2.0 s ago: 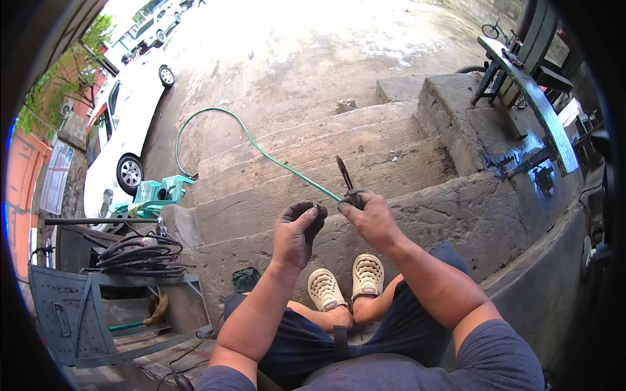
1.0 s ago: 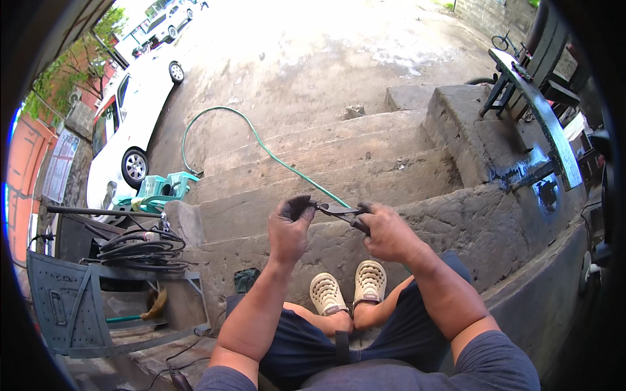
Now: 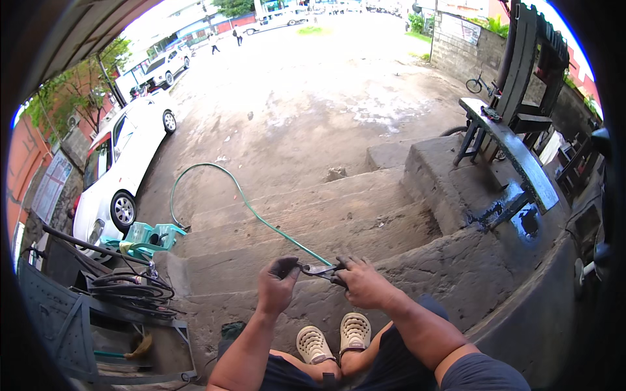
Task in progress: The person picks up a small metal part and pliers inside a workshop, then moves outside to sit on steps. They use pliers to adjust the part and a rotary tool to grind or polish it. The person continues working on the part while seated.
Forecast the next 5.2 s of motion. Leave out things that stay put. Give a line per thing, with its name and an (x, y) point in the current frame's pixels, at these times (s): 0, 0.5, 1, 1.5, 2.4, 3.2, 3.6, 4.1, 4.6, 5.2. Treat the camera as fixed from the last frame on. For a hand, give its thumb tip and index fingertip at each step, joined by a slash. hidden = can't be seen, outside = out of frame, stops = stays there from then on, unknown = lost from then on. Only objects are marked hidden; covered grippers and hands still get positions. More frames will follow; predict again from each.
dark metal pliers: (325, 272) (326, 268) (335, 267) (331, 258) (336, 250) (324, 266) (324, 267) (329, 258) (324, 273) (320, 272)
small metal part: (299, 266) (301, 262) (297, 259) (326, 277) (324, 264) (322, 274) (323, 277) (321, 270) (285, 258) (292, 260)
left hand: (298, 268)/(296, 259) (300, 264)/(298, 257) (296, 261)/(293, 252) (323, 281)/(325, 275) (319, 275)/(316, 260) (315, 275)/(317, 271) (318, 277)/(320, 275) (314, 273)/(315, 267) (283, 263)/(278, 259) (291, 266)/(284, 263)
right hand: (347, 286)/(339, 275) (348, 285)/(340, 275) (349, 283)/(347, 274) (330, 275)/(333, 271) (328, 272)/(327, 267) (327, 281)/(327, 273) (329, 283)/(331, 278) (330, 277)/(329, 270) (328, 291)/(332, 284) (327, 291)/(332, 283)

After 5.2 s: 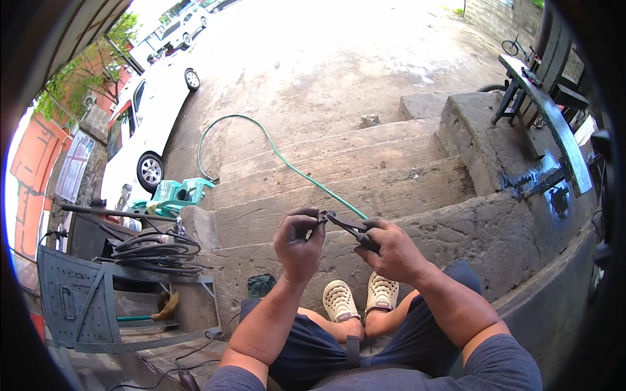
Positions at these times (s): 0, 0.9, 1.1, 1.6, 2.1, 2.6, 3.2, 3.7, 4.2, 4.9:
dark metal pliers: (353, 230) (358, 230) (358, 229) (357, 228) (357, 226) (367, 217) (371, 213) (369, 216) stops
small metal part: (323, 216) (334, 218) (332, 218) (331, 218) (318, 214) (354, 231) (364, 227) (356, 229) (356, 232) (361, 234)
left hand: (322, 223)/(314, 219) (336, 229)/(330, 213) (335, 228)/(330, 215) (334, 229)/(328, 215) (322, 220)/(315, 207) (358, 240)/(354, 225) (362, 241)/(360, 223) (349, 232)/(352, 227) (347, 234)/(353, 227) (356, 240)/(359, 237)
right hand: (359, 252)/(365, 243) (365, 248)/(370, 241) (364, 246)/(369, 239) (363, 246)/(370, 239) (365, 242)/(371, 234) (361, 233)/(359, 239) (364, 227)/(361, 232) (361, 228)/(359, 231) (362, 232)/(359, 236) (363, 237)/(360, 239)

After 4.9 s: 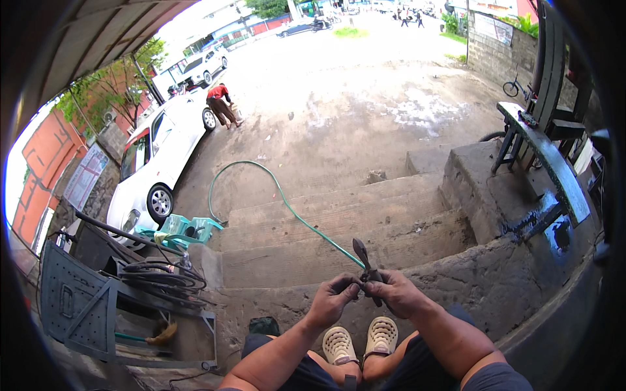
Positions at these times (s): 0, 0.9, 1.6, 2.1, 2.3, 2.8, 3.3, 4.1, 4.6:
dark metal pliers: (368, 269) (369, 268) (365, 269) (381, 261) (376, 265) (375, 264) (409, 240) hidden hidden
small metal part: (362, 282) (360, 281) (359, 284) (368, 274) (364, 276) (364, 276) (358, 267) (330, 264) (323, 283)
left hand: (357, 287)/(361, 285) (349, 284)/(359, 281) (353, 287)/(364, 285) (357, 280)/(362, 272) (356, 281)/(361, 274) (360, 283)/(359, 275) (355, 271)/(356, 267) (342, 270)/(333, 260) (334, 289)/(326, 280)
right hand: (364, 284)/(361, 286) (364, 283)/(360, 286) (362, 289)/(360, 291) (370, 273)/(367, 276) (368, 276)/(365, 280) (368, 278)/(365, 282) (402, 254)/(401, 257) (486, 354)/(500, 347) (230, 389)/(212, 382)

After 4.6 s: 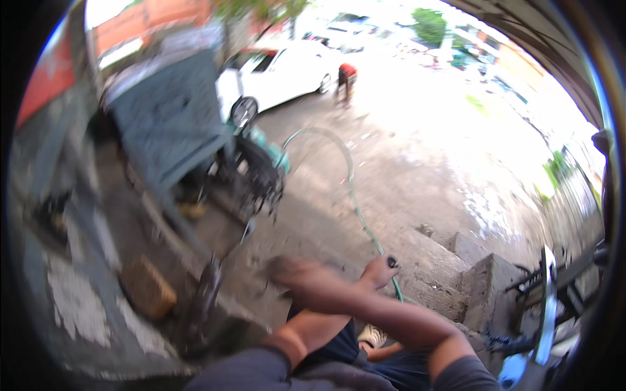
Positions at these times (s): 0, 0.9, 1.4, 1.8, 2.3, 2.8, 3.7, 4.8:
small metal part: (393, 262) (387, 278) (412, 248) (409, 249) (413, 243) (408, 238) stops
corded rotary tool: (205, 291) (444, 179) (457, 272) (431, 278) (435, 280) (424, 284) (418, 277) (418, 275)
left hand: (399, 270)/(394, 262) (390, 286)/(386, 279) (409, 249)/(411, 246) (407, 250)/(407, 247) (409, 245)/(411, 241) stops
right hand: (291, 292)/(277, 278) (429, 189)/(444, 172) (474, 262)/(461, 260) (443, 267)/(429, 271) (450, 266)/(434, 273) (428, 268)/(429, 264) (418, 273)/(422, 264) (417, 274)/(420, 267)

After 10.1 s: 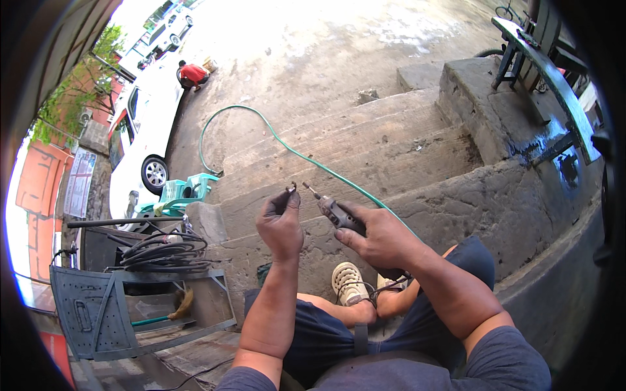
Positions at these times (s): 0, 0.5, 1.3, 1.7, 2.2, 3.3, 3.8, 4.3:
small metal part: (291, 188) (298, 190) (300, 192) (300, 194) (310, 198) (305, 191) stops
corded rotary tool: (349, 223) (353, 221) (357, 215) (357, 213) (359, 214) (357, 246) stops
left hand: (295, 194)/(292, 192) (299, 194)/(296, 188) (297, 200)/(299, 192) (297, 200)/(299, 192) (304, 205)/(312, 200) (302, 199)/(301, 193) stops
right hand: (338, 233)/(344, 213) (343, 234)/(346, 212) (352, 233)/(351, 204) (354, 231)/(350, 200) (357, 229)/(354, 199) (337, 231)/(331, 230) (338, 228)/(331, 233) (336, 233)/(333, 225)

